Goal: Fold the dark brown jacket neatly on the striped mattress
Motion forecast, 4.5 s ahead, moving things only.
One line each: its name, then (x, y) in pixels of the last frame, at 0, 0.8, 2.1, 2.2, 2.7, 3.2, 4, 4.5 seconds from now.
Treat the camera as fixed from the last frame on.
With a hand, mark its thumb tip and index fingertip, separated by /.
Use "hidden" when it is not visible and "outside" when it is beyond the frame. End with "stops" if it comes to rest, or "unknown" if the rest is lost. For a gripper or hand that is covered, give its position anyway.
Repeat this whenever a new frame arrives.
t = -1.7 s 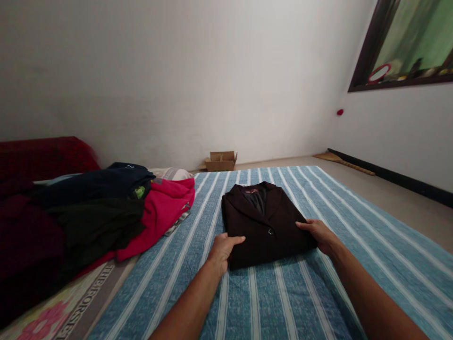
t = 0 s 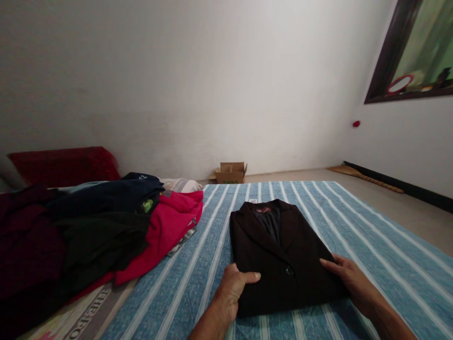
left hand: (259, 276)/(256, 265) (258, 277)/(256, 271) (238, 208)/(237, 212) (238, 207)/(237, 211) (239, 200)/(240, 200) (248, 203)/(250, 202) (252, 200)/(248, 199) (269, 195)/(268, 199)
right hand: (319, 260)/(311, 261) (319, 261)/(325, 250) (265, 293)/(263, 257) (265, 293)/(262, 258) (260, 295)/(261, 258) (257, 296)/(260, 257) (266, 274)/(260, 259) (267, 269)/(261, 257)

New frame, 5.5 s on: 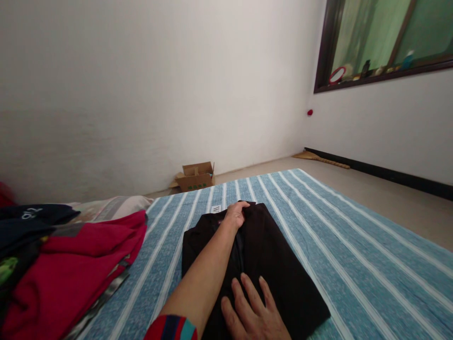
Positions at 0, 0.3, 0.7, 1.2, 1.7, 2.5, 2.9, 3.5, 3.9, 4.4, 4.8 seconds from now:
dark brown jacket: (247, 272) (248, 272) (247, 272) (247, 272) (247, 273) (250, 276) (252, 277) stops
left hand: (252, 203)/(248, 203) (253, 202)/(247, 202) (253, 204)/(247, 202) (250, 204)/(245, 203) (250, 207)/(242, 208) (252, 208)/(247, 207) (251, 211)/(246, 210) (251, 210)/(247, 208) (251, 211)/(246, 212) (251, 209)/(247, 210) (252, 209)/(249, 209)
right hand: (232, 319)/(221, 300) (233, 321)/(221, 300) (232, 322)/(219, 300) outside/(221, 300) (231, 320)/(222, 302) (260, 210)/(247, 207) (257, 208)/(251, 209) (255, 209)/(249, 209) (254, 210)/(249, 211) (254, 208)/(253, 211) (251, 207)/(253, 211)

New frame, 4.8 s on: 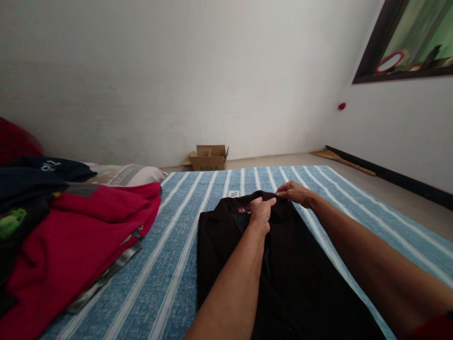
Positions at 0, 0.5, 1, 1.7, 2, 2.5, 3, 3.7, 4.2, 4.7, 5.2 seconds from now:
dark brown jacket: (273, 278) (273, 279) (276, 278) (280, 280) (281, 284) (273, 281) (269, 275) (270, 277) (270, 279) stops
left hand: (279, 199)/(275, 199) (279, 198)/(275, 198) (275, 202)/(273, 204) (272, 203)/(269, 201) (267, 214)/(270, 205) (206, 221)/(210, 214) (211, 220)/(213, 213) (212, 217)/(217, 215) (212, 220)/(220, 214) (217, 218)/(215, 221) (212, 214)/(214, 209)
right hand: (276, 197)/(277, 201) (277, 199)/(274, 201) (279, 198)/(277, 198) (282, 207)/(276, 205) (282, 213)/(277, 212) (228, 216)/(228, 219) (219, 214)/(225, 214) (221, 213)/(225, 212) (221, 210)/(226, 215) (219, 219)/(220, 212) (227, 229)/(226, 216)

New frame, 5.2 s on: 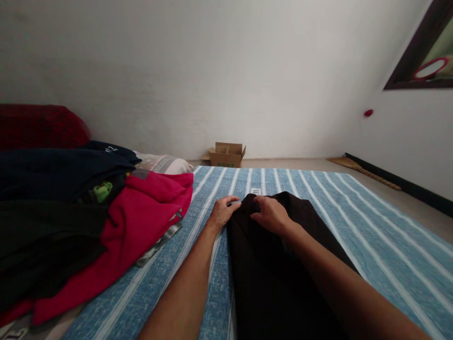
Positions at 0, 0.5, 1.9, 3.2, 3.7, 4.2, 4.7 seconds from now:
dark brown jacket: (294, 266) (297, 264) (307, 273) (314, 284) (315, 288) (322, 288) (322, 288)
left hand: (240, 204)/(240, 200) (251, 207)/(246, 197) (295, 259)/(276, 235) (261, 309)/(256, 302) (260, 306)/(255, 296) (276, 319)/(275, 315) (276, 317)/(279, 322)
right hand: (254, 218)/(252, 207) (286, 247)/(288, 234) (317, 323)/(313, 283) (398, 319)/(374, 294) (404, 323)/(378, 299) (407, 329)/(382, 304) (406, 327)/(385, 307)

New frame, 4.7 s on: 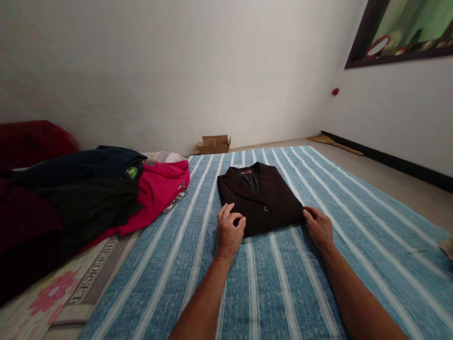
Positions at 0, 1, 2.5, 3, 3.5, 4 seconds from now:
left hand: (242, 217)/(244, 219) (243, 210)/(240, 211) (238, 212)/(237, 211) (237, 214)/(236, 213) stops

